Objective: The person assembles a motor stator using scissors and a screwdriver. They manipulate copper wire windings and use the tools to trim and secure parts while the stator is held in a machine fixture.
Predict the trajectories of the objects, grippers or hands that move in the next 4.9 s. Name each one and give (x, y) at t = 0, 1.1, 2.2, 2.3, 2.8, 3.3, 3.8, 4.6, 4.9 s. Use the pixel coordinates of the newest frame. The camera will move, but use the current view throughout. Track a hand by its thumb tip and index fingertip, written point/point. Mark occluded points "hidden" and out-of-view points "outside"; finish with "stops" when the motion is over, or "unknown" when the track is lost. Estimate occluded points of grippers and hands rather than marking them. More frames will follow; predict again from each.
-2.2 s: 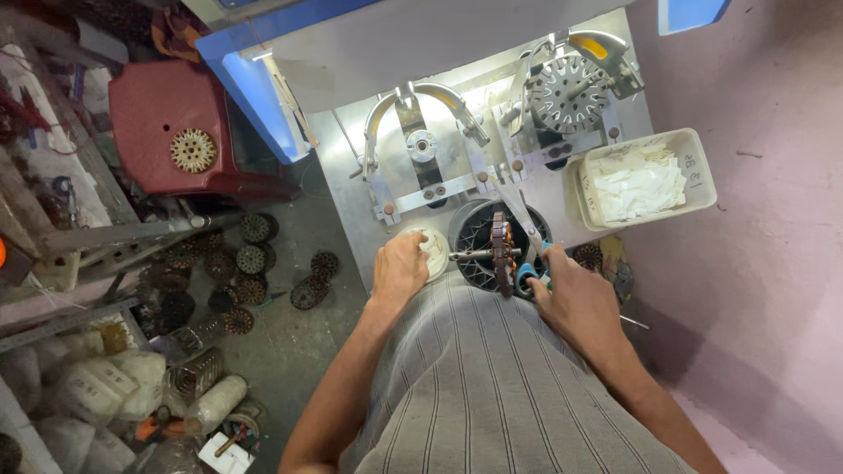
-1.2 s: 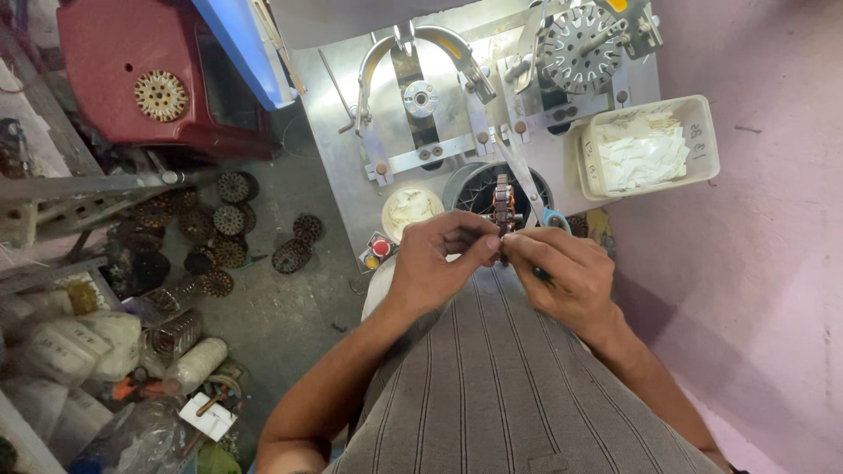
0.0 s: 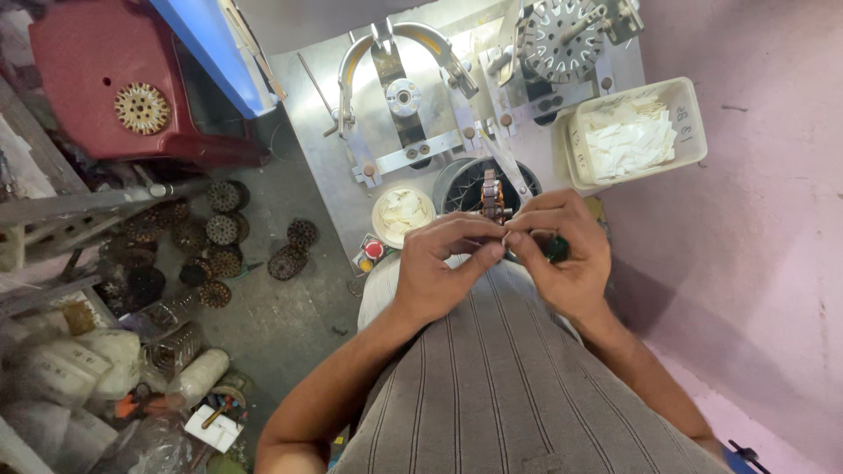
copper-wound stator on shaft: (491, 200) (491, 200) (487, 232) (487, 230) (488, 227) (486, 239) (486, 245) (486, 238) (490, 234)
green-handled screwdriver: (556, 248) hidden (540, 270) (539, 269) (526, 264) (553, 230) (546, 218) (562, 229) (555, 235)
left hand: (495, 251)/(498, 232) (488, 240)/(493, 230) (487, 240)/(494, 210) (487, 241)/(495, 210) (484, 228)/(498, 210) (481, 237)/(500, 206) (480, 249)/(497, 213) (475, 243)/(494, 208) (480, 237)/(491, 207)

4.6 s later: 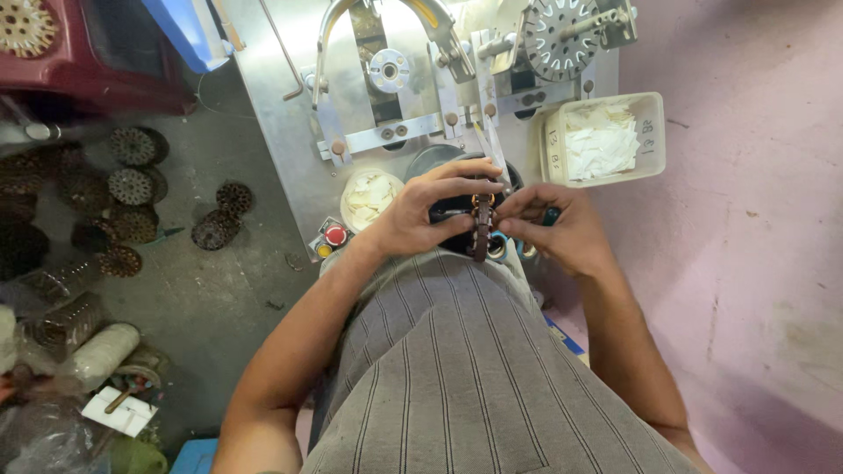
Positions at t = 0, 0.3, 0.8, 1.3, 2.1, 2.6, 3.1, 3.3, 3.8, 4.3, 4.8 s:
copper-wound stator on shaft: (482, 221) (480, 216) (480, 194) (482, 195) (493, 197) (486, 197) (485, 199) (485, 199) (485, 199) (497, 208) (503, 213)
green-handled screwdriver: (549, 216) (542, 221) (536, 223) (532, 233) (582, 228) (616, 226) (604, 221) (600, 220) (589, 216) (539, 261) (526, 226)
left hand: (469, 226)/(494, 190) (474, 220)/(489, 189) (486, 232)/(472, 207) (482, 231)/(472, 205) (492, 235)/(477, 209) (487, 234)/(474, 173) (382, 209)/(386, 195) (384, 207)/(388, 200) (406, 201)/(413, 189) (480, 219)/(500, 187) (474, 229)/(495, 201)
right hand: (502, 228)/(506, 212) (494, 227)/(498, 215) (499, 214)/(499, 205) (501, 223)/(503, 208) (508, 220)/(514, 205) (583, 197)/(591, 195) (533, 239)/(542, 241) (518, 239)/(530, 239) (601, 216)/(618, 204) (515, 254)/(561, 260) (519, 237)/(532, 244)

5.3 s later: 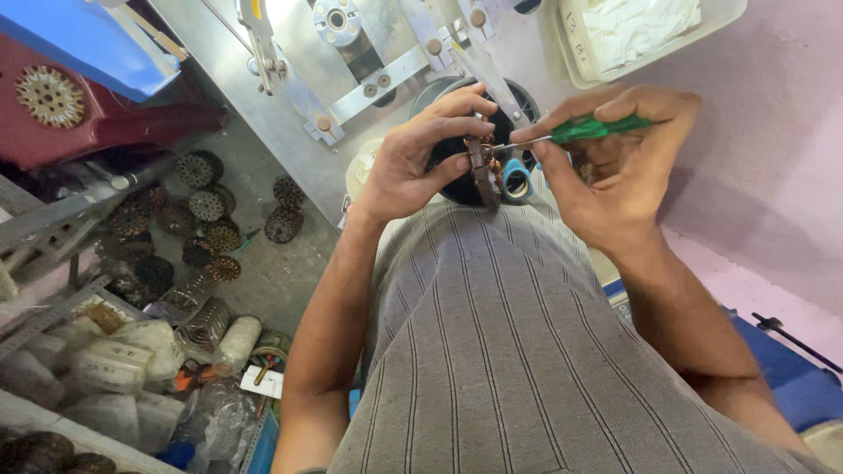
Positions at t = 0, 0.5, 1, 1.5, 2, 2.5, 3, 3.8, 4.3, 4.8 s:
green-handled screwdriver: (573, 133) (533, 189) (580, 189) (610, 188) (536, 175) (532, 192) (536, 189) (551, 206) (560, 216) (552, 213)
small white insulation paper piece: hidden hidden hidden hidden (469, 174) (471, 161) (478, 170) (488, 178) (490, 195) (488, 189)
left hand: (470, 167)/(485, 134) (471, 161)/(478, 122) (406, 171)/(406, 163) (391, 173)/(391, 171) (468, 185)/(471, 167) (463, 162)/(466, 147) (469, 167)/(473, 159) (493, 196)/(489, 177) (478, 197)/(479, 179) (477, 193)/(477, 181)
right hand: (540, 143)/(611, 110) (525, 186)/(549, 197) (532, 167)/(548, 144) (519, 162)/(540, 141) (489, 173)/(485, 155) (489, 170)/(490, 155) (491, 167)/(494, 155) (505, 185)/(499, 177) (504, 198)/(507, 184) (502, 189)/(500, 173)

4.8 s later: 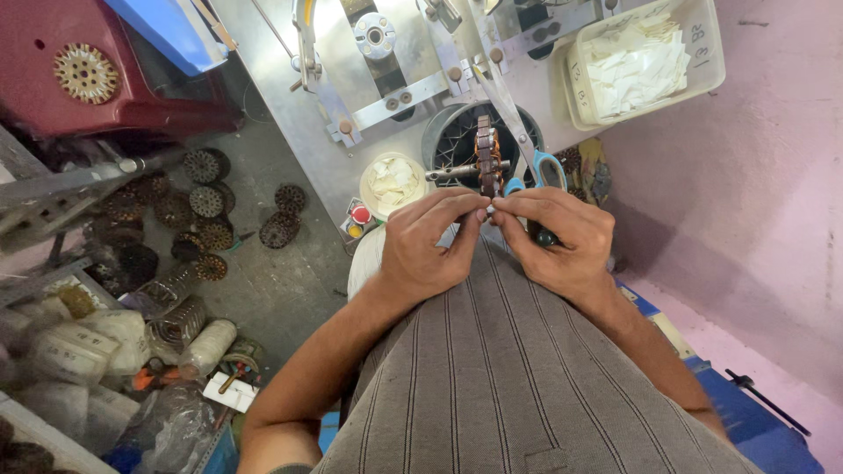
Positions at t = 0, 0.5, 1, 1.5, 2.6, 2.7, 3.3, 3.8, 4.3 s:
copper-wound stator on shaft: (487, 159) (487, 159) (492, 182) (491, 186) (485, 187) (480, 190) (467, 196) (468, 196) (482, 180)
green-handled screwdriver: (544, 236) (544, 223) (556, 217) (555, 218) (557, 175) (556, 174) (553, 160) (544, 176) (589, 157)
small white insulation paper piece: (490, 208) (503, 202) (506, 185) (506, 185) (501, 190) (499, 193) hidden hidden hidden
left hand: (480, 210)/(482, 198) (483, 211)/(491, 199) (479, 194)/(503, 159) (482, 202)/(494, 172) (480, 200)/(497, 165) (479, 202)/(495, 165) (472, 214)/(491, 160) (476, 197)/(482, 161) (498, 228)/(492, 126)
right hand: (502, 211)/(503, 195) (502, 214)/(506, 190) (509, 189)/(520, 182) (514, 192)/(522, 191) (511, 194)/(507, 180) (511, 197)/(508, 183) (510, 195)/(517, 180) (502, 196)/(506, 178) (595, 146)/(612, 125)

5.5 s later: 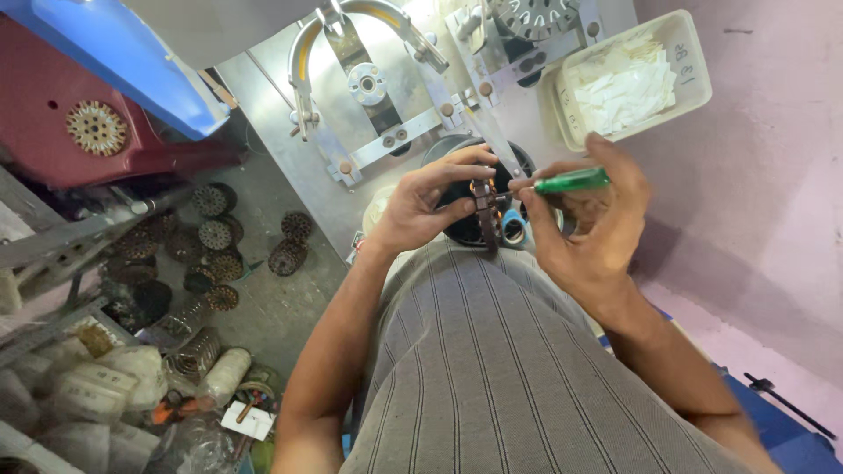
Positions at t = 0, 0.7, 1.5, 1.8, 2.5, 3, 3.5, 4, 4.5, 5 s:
copper-wound stator on shaft: (485, 207) (483, 207) (478, 187) stops
green-handled screwdriver: (553, 184) (522, 203) (582, 231) (598, 239) (540, 200) (564, 211) (547, 251) (551, 260) stops
left hand: (475, 210)/(488, 175) (476, 207)/(485, 170) (395, 216)/(398, 207) (396, 213)/(401, 202) (389, 221)/(388, 213) (389, 217)/(391, 203) (483, 245)/(476, 231) (484, 245)/(482, 231) (483, 238)/(485, 227) (493, 250)/(494, 237)
right hand: (530, 195)/(591, 144) (509, 204)/(522, 189) (516, 210)/(526, 184) (518, 209)/(530, 184) (518, 213)/(536, 193) (527, 205)/(533, 191) (499, 235)/(508, 224) (503, 245)/(506, 229) stops

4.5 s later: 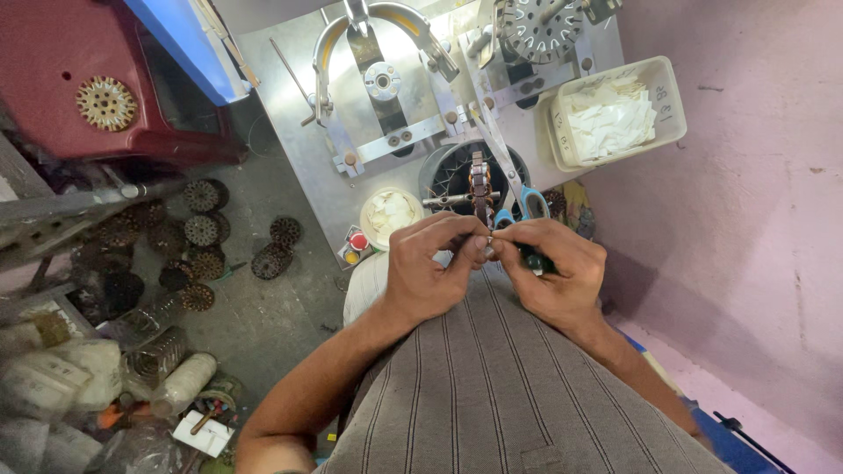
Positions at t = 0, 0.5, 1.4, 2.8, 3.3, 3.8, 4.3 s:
copper-wound stator on shaft: (479, 192) (479, 192) (479, 192) (483, 208) (483, 211) stops
green-handled screwdriver: (535, 261) (536, 260) (531, 262) (518, 235) (518, 234) (530, 216) (539, 198)
small white insulation paper piece: (489, 244) (491, 234) (489, 237) (497, 207) (493, 207) (494, 212) (497, 218)
left hand: (478, 237)/(481, 227) (486, 248)/(488, 237) (481, 241)/(479, 231) (476, 209)/(490, 185) (478, 212)/(489, 186) (476, 211)/(489, 188) (471, 220)/(486, 189)
right hand: (500, 239)/(505, 229) (500, 241)/(502, 229) (497, 242)/(500, 227) (497, 220)/(500, 206) (498, 218)/(499, 206) (503, 218)/(501, 201) (505, 219)/(504, 211)

